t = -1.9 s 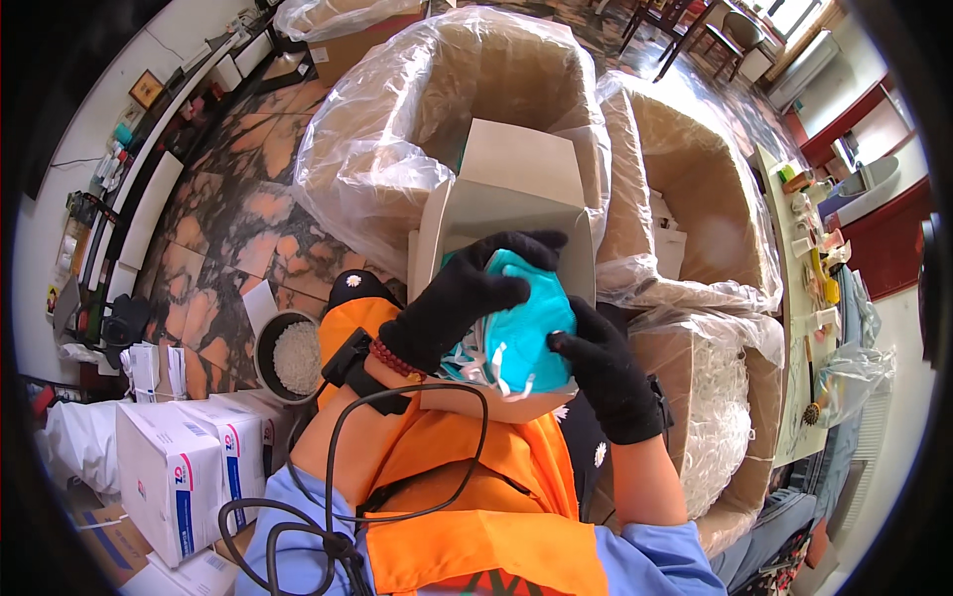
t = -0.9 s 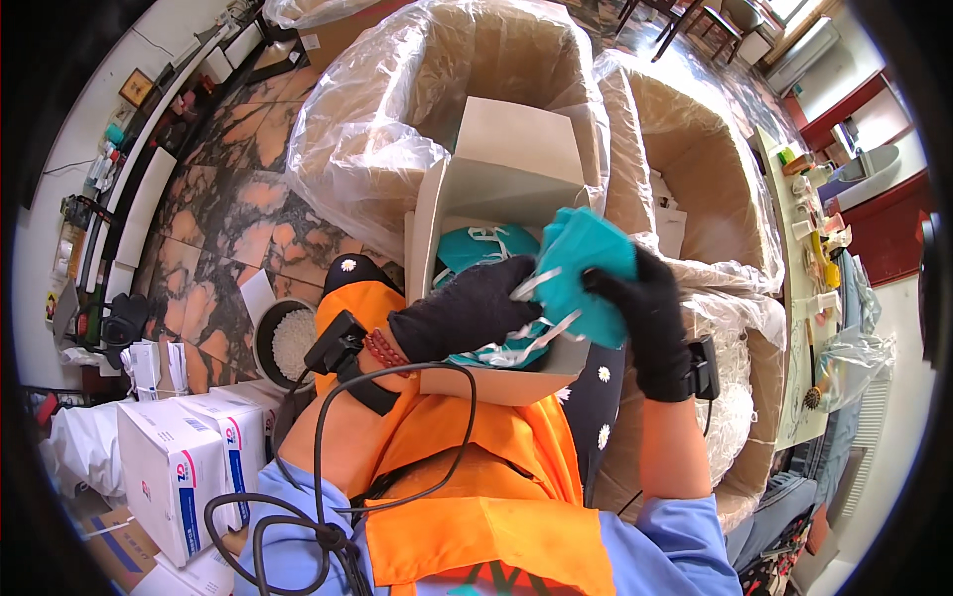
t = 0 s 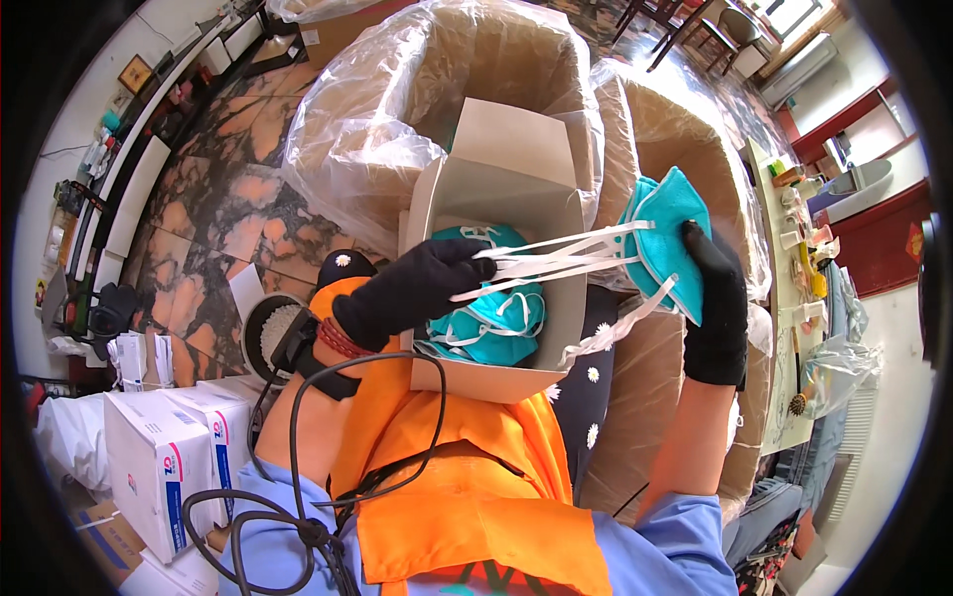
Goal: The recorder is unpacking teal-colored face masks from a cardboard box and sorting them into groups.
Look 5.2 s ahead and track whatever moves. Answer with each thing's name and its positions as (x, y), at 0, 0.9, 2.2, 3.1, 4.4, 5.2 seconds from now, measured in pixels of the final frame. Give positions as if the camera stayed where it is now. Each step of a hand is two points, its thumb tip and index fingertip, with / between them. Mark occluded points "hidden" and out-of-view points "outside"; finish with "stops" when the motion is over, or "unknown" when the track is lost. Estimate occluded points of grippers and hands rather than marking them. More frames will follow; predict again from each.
stack of teal face masks with white straps: (664, 246) (629, 263) (614, 280) (676, 255) (699, 247) (566, 364)
left hand: (488, 265)/(493, 273) (523, 188)/(526, 193) (574, 298)/(577, 201) (505, 277)/(510, 275) (496, 295)/(499, 317) (524, 323)/(530, 306)
right hand: (691, 227)/(675, 224) (654, 250)/(635, 244) (633, 259)/(628, 255) (707, 241)/(699, 232) (739, 241)/(727, 225) (555, 389)/(541, 345)

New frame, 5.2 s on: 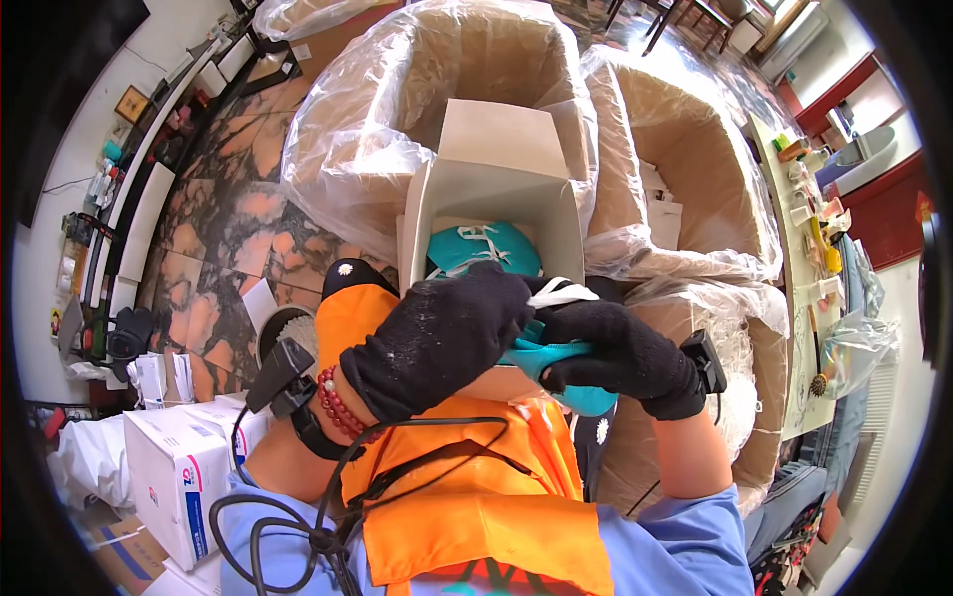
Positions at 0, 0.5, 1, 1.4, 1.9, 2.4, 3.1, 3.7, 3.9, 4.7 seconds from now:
stack of teal face masks with white straps: (558, 361) (610, 393) (727, 446) (736, 367) (564, 250) (502, 247) (660, 193) (556, 409) (520, 374) (655, 426)
left hand: (514, 321)/(519, 304) (547, 367)/(549, 354) (368, 378)/(366, 369) (293, 345)/(292, 338) (309, 275)/(321, 255) (527, 334)/(521, 273) (504, 352)/(514, 362) (518, 357)/(526, 337) (497, 367)/(516, 315) (347, 363)/(345, 355)
right hand: (548, 387)/(534, 342) (648, 354)/(597, 333) (718, 401)/(681, 388) (769, 288)/(729, 260) (604, 210)/(569, 194) (493, 229)/(503, 210) (669, 178)/(673, 169) (543, 452)/(516, 380) (528, 388)/(505, 343) (615, 448)/(612, 427)

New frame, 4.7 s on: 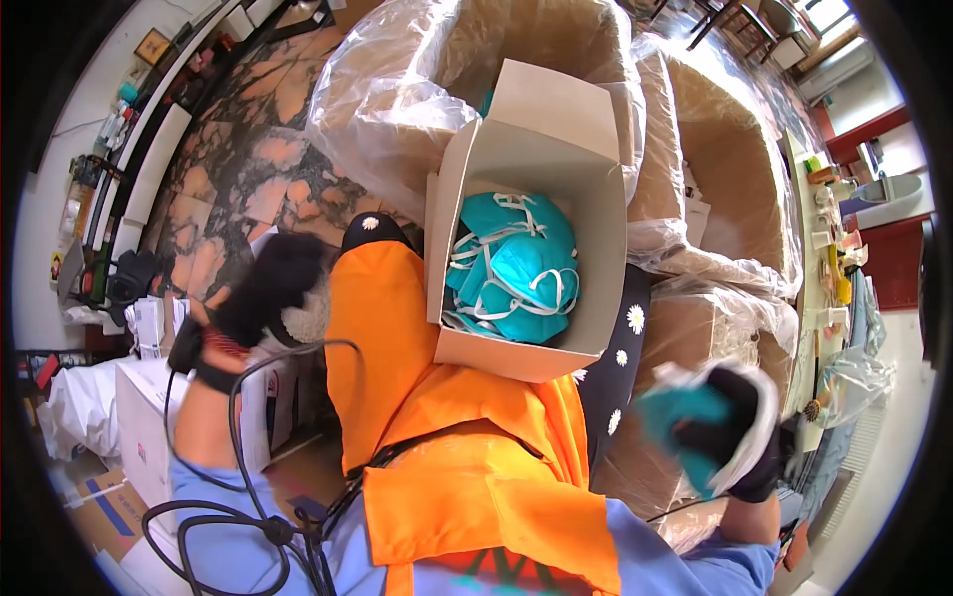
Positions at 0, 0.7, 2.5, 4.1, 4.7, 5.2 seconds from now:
stack of teal face masks with white straps: (685, 425) (553, 377) (604, 332) (701, 208) (690, 159) (725, 137)
dark round bowl of small white pieces: (302, 316) (302, 316) (302, 316) (303, 307) (327, 307) (320, 293)
left hand: (369, 328)/(366, 319) (572, 330)/(548, 319) (289, 309)/(293, 307) (353, 315)/(348, 314) (354, 311)/(351, 311) (335, 161)/(352, 146)
right hand: (644, 443)/(644, 421) (558, 378)/(547, 362) (600, 351)/(603, 338) (704, 237)/(725, 198) (664, 198)/(708, 146) (686, 168)/(736, 119)

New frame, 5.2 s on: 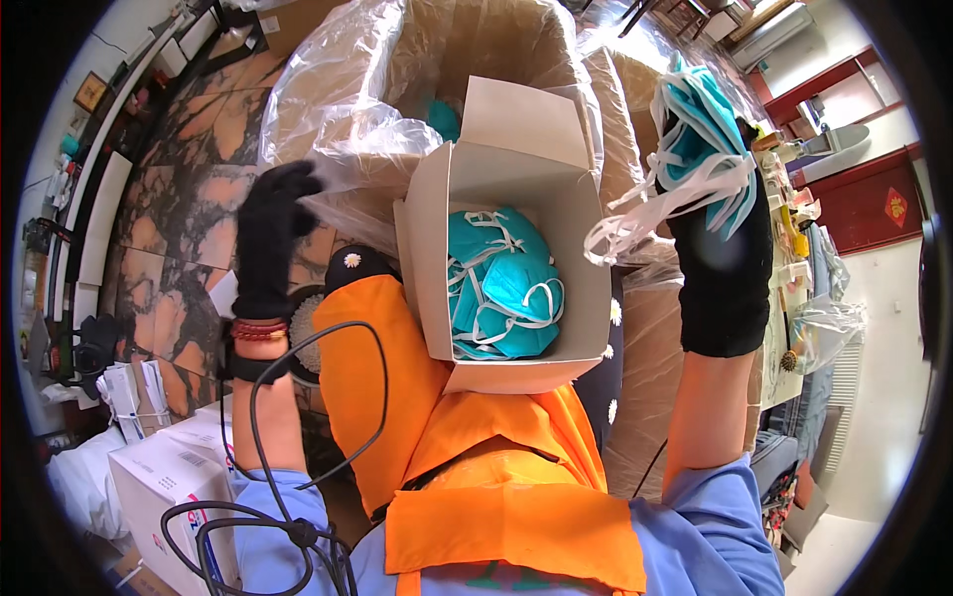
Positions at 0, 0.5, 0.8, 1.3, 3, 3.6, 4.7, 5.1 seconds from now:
stack of teal face masks with white straps: (706, 146) (723, 142) (715, 154) (706, 173) (715, 167) (722, 182) (637, 217) (561, 237)
left hand: (300, 200)/(316, 181) (569, 327)/(597, 265) (597, 295)/(615, 277) (606, 290)/(607, 285) (578, 322)/(586, 314) (638, 391)/(656, 374) (538, 321)/(555, 251) (555, 237)/(531, 194)
right hand: (672, 179)/(714, 126) (697, 183)/(753, 134) (702, 189)/(744, 145) (729, 191)/(708, 150) (723, 193)/(730, 156) (754, 185)/(723, 161) (692, 212)/(649, 189) (588, 264)/(567, 260)

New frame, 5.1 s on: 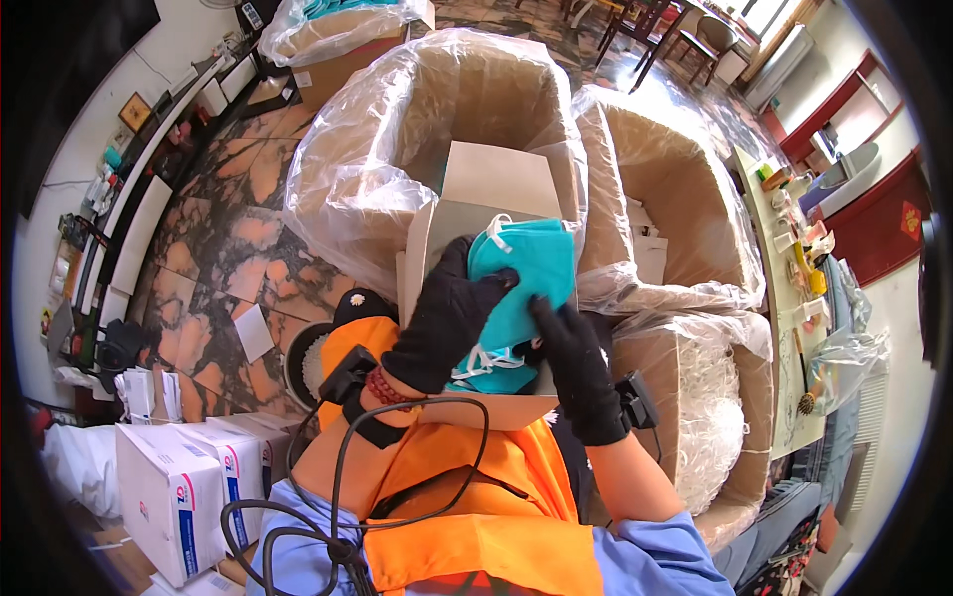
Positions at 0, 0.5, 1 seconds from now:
stack of teal face masks with white straps: (521, 280) (507, 333) (492, 340)
left hand: (512, 280)/(497, 244) (482, 321)/(503, 286) (473, 317)/(496, 288)
right hand: (543, 304)/(533, 303) (674, 270)/(698, 246) (524, 352)/(522, 291)

